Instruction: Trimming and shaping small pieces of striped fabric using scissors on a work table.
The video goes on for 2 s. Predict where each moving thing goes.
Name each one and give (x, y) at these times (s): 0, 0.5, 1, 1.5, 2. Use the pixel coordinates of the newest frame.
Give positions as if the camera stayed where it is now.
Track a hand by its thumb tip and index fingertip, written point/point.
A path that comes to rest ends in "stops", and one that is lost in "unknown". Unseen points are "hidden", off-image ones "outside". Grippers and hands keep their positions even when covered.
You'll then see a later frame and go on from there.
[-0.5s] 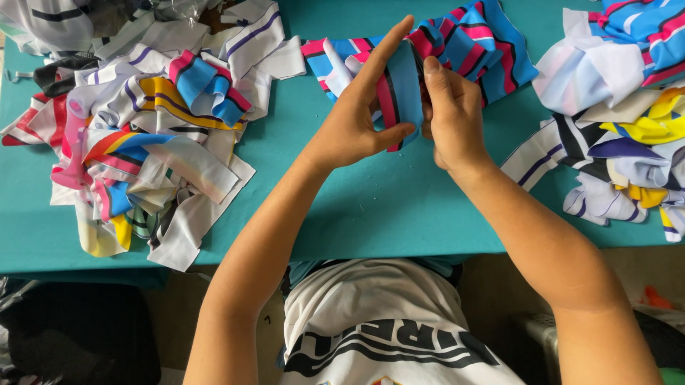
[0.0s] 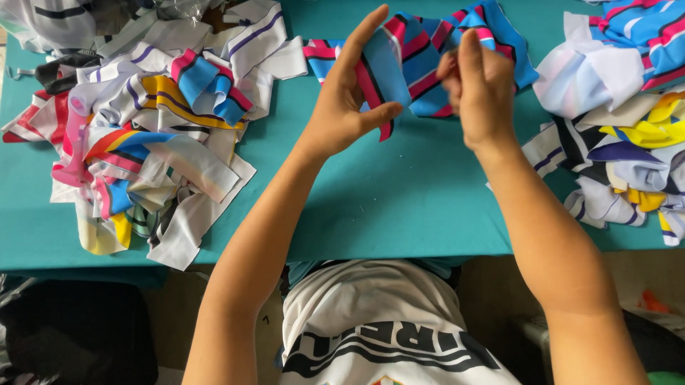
left hand: (406, 104)/(382, 15) (330, 45)/(338, 13) (367, 77)/(362, 39) (368, 69)/(373, 42) (348, 48)/(345, 5)
right hand: (470, 41)/(442, 77) (486, 32)/(484, 20) (471, 63)/(503, 27) (479, 36)/(518, 17) (524, 6)/outside

